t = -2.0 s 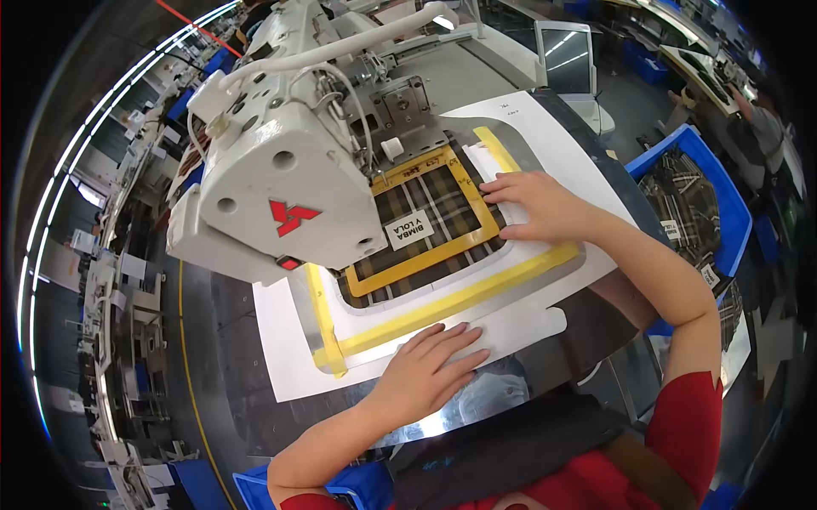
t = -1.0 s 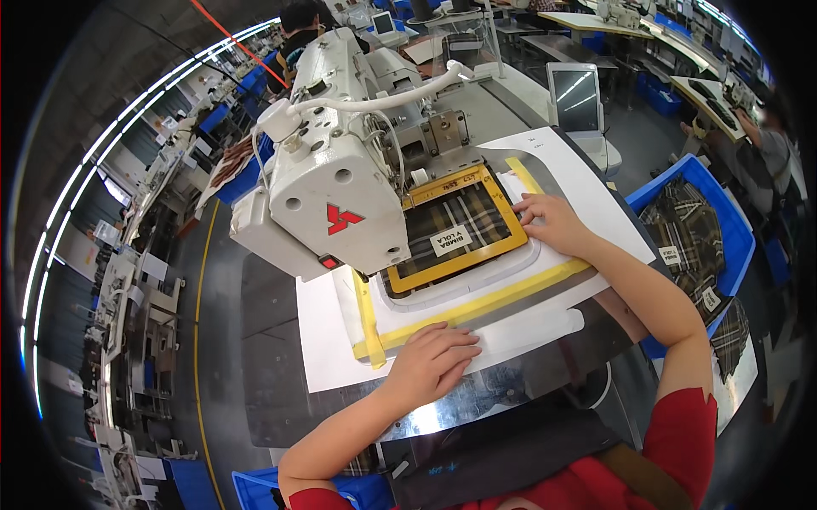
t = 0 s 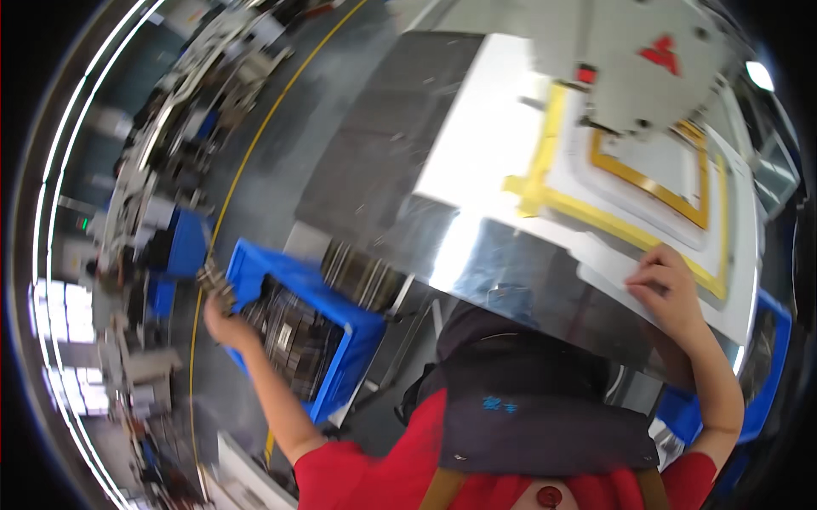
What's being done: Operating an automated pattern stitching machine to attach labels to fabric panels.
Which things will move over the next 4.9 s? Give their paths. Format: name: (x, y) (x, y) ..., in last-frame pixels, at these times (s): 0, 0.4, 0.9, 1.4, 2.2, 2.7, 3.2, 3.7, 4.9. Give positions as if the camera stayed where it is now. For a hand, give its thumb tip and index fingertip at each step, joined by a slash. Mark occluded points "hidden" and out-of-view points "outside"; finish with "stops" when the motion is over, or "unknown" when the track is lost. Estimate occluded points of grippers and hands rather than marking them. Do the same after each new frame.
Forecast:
stitched plaid panel with label: (214, 278) (276, 303) stops
white backing strip: hidden hidden (603, 292) (595, 255) (629, 184) (624, 217) (617, 221) (623, 175) (648, 178)
white backing strip: hidden hidden hidden hidden hidden hidden (637, 255) (620, 285) (620, 285)
left hand: (223, 307)/(215, 290) (291, 251)/(284, 237) (563, 298)/(551, 258) (560, 254)/(541, 248) (598, 225)/(609, 178) (597, 217)/(591, 202) (598, 228)/(563, 216) (599, 230)/(611, 189) (589, 223)/(607, 177)
right hand: (633, 293)/(635, 284) (628, 294)/(630, 277) (593, 299)/(590, 293) (582, 271)/(581, 247) (615, 177)/(628, 182) (620, 215)/(619, 215) (623, 203)/(619, 213) (603, 168)/(619, 176) (673, 183)/(686, 193)

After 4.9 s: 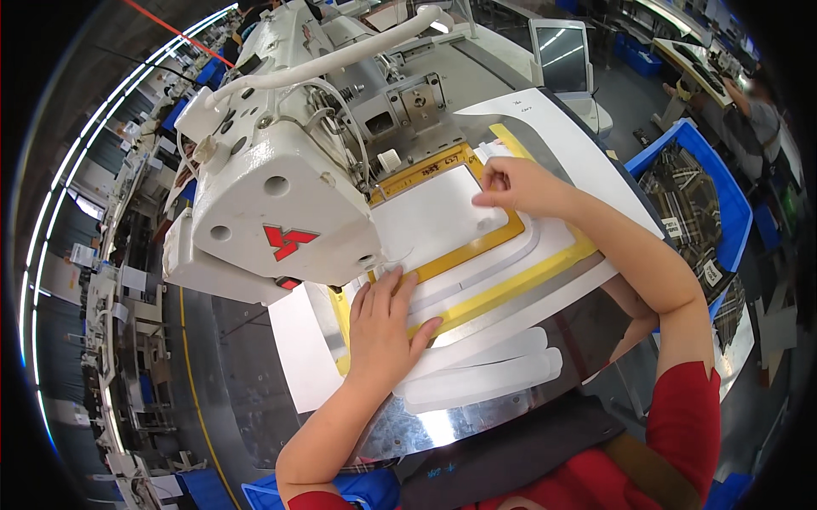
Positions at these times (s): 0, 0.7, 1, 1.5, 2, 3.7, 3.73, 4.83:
plaid panel without label: hidden hidden hidden (338, 449) (279, 485) (400, 307) (413, 296) (429, 228)
white backing strip: (444, 235) (403, 262) (403, 262) (403, 262) (403, 262) hidden hidden hidden
stack of white backing strips: (485, 384) (485, 384) (485, 384) (485, 384) (458, 385) (484, 413) stops
left hand: (430, 319)/(411, 275) (360, 381)/(340, 363) (304, 448)/(307, 447) (362, 421)/(355, 421) (263, 488)/(261, 477) (326, 278)/(310, 255) (325, 273)/(312, 252) (322, 251)/(313, 237)
right hand: (472, 205)/(494, 193) (465, 254)/(456, 242) (478, 233)/(473, 229) (482, 233)/(478, 227) (514, 393)/(471, 374) (489, 284)/(470, 273) (496, 278)/(477, 268) (478, 142)/(476, 131)

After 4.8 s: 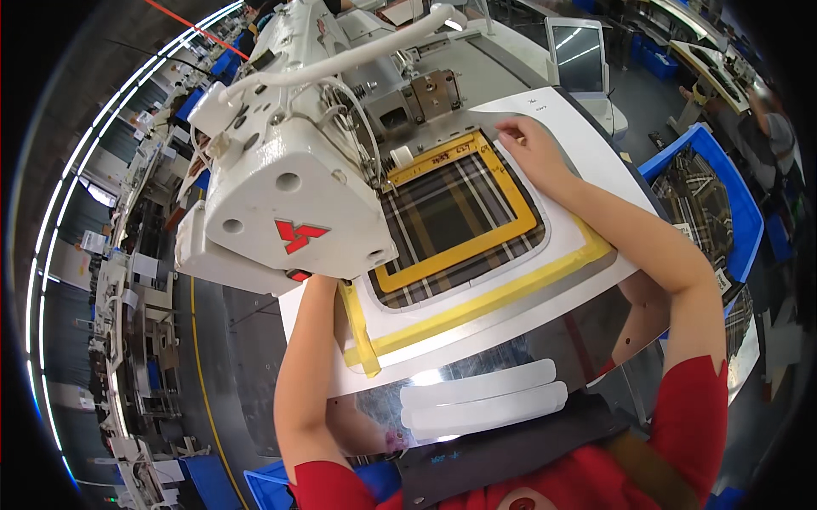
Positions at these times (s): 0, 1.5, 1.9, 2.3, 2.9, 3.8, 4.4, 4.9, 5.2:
plaid pocket piece with label: hidden hidden (717, 224) (699, 191) (549, 132) (448, 217) (459, 219) stops
left hand: (340, 240)/(332, 226) (410, 342)/(403, 312) (414, 334)/(409, 309) (422, 335)/(417, 309) (421, 326)/(414, 303) (386, 241)/(381, 211) (390, 252)/(387, 225) stops
right hand: (499, 140)/(497, 129) (526, 277)/(522, 256) (691, 230)/(703, 218) (698, 199)/(699, 190) (605, 98)/(598, 89) (439, 271)/(426, 255) (428, 287)/(417, 274) (429, 285)/(421, 272) (431, 282)/(423, 269)

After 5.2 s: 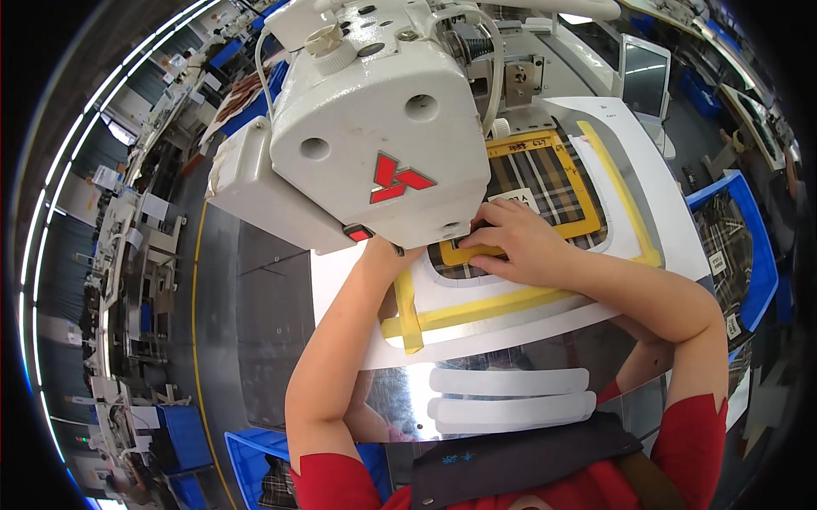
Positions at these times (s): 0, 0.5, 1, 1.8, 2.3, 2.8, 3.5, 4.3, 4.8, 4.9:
plaid pocket piece with label: (514, 201) (515, 201) (515, 215) (518, 273) (519, 276) (514, 277) (502, 281) (492, 284) (490, 292) (483, 287)
left hand: (431, 226)/(438, 192) (432, 220)/(440, 183) (420, 222)/(436, 194) (412, 247)/(410, 229) (467, 311)/(468, 275) (475, 310)/(482, 266) (496, 309)/(500, 265) (509, 303)/(508, 258) stops
right hand: (476, 264)/(469, 249) (477, 257)/(476, 243) (479, 248)/(472, 235) (477, 275)/(463, 248) (570, 256)/(567, 222) (564, 259)/(559, 223) (547, 276)/(548, 228) (533, 286)/(530, 241) (535, 287)/(528, 248) (535, 287)/(527, 250)

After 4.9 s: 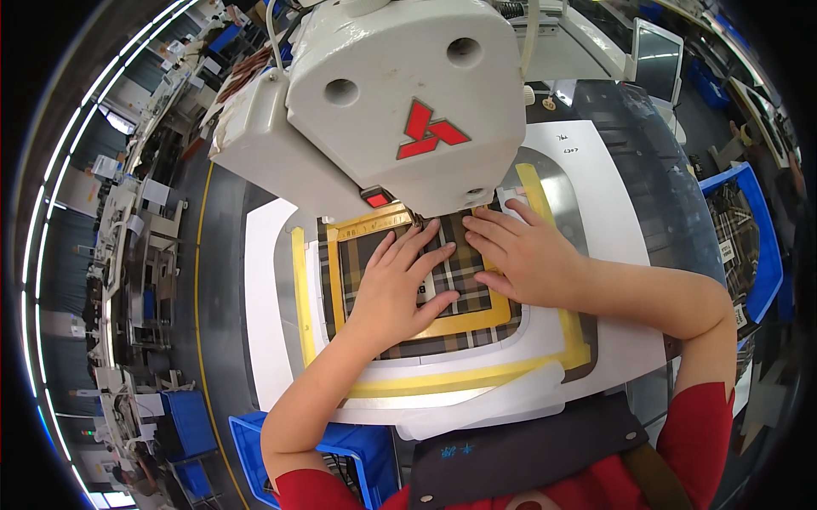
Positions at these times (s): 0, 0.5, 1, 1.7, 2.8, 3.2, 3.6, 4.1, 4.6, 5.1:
plaid panel without label: hidden hidden hidden hidden hidden hidden hidden hidden (576, 171) (205, 247)
plaid pocket piece with label: (419, 278) (417, 273) (409, 271) (381, 246) (366, 224) (371, 204) (406, 201) (489, 182) (591, 175) (375, 396)
white backing strip: (492, 395) (492, 395) (492, 395) (492, 395) (492, 395) (464, 364) (415, 322) (453, 316) (480, 357) (438, 357)
stack of white backing strips: (485, 418) (485, 418) (485, 418) (485, 418) (485, 418) (463, 388) (467, 365) (505, 362) (487, 388) (453, 390)
left hand: (454, 294)/(450, 246) (458, 298)/(458, 255) (453, 345)/(463, 302) (429, 316)/(431, 266) (416, 340)/(411, 272) (445, 392)/(474, 373) (450, 360)/(482, 346) (475, 375)/(499, 348) (434, 356)/(449, 331) (210, 321)/(215, 310)
right hand: (481, 279)/(474, 236) (503, 330)/(494, 302) (496, 327)/(486, 300) (472, 285)/(458, 268) (452, 217)/(447, 210) (450, 238)/(447, 188) (499, 232)/(486, 177) (596, 208)/(577, 164) (661, 111)/(656, 110) (450, 335)/(445, 313)

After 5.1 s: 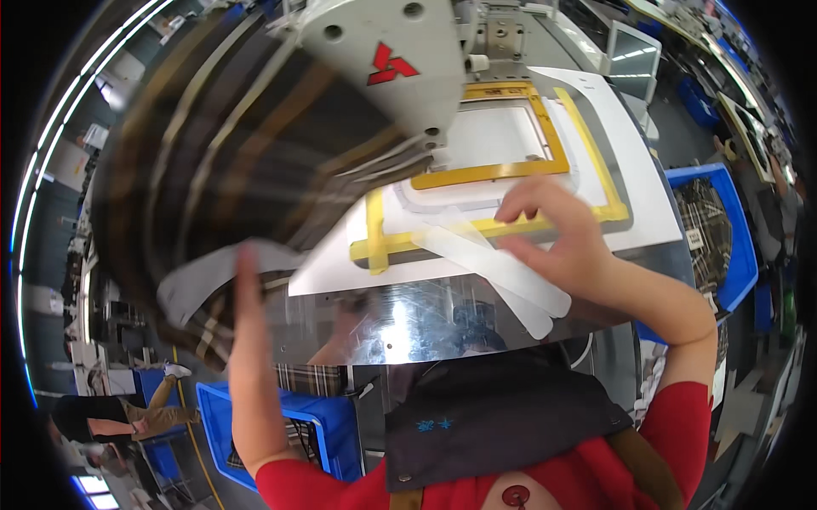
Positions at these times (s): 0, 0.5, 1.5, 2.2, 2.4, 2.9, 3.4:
plaid panel without label: (243, 178) (273, 440) hidden hidden hidden hidden hidden
plaid pocket piece with label: (394, 347) (271, 440) (235, 440) stops
white backing strip: (500, 261) (486, 251) (490, 271) (456, 240) (458, 193) (474, 172) (479, 167)
stack of white backing strips: (513, 291) (533, 288) (532, 283) (489, 290) stops
left hand: (238, 253)/(235, 250) (271, 446)/(255, 440) (473, 289)/(466, 272) (435, 244)/(420, 239) (429, 226)/(420, 217) (460, 234)/(449, 181) (453, 235)/(446, 182)
right hand: (510, 243)/(511, 220) (514, 258)/(514, 248) (530, 267)/(513, 249) (467, 227)/(474, 225) (468, 185)/(481, 187) (469, 170)/(488, 165) (515, 168)/(536, 156)

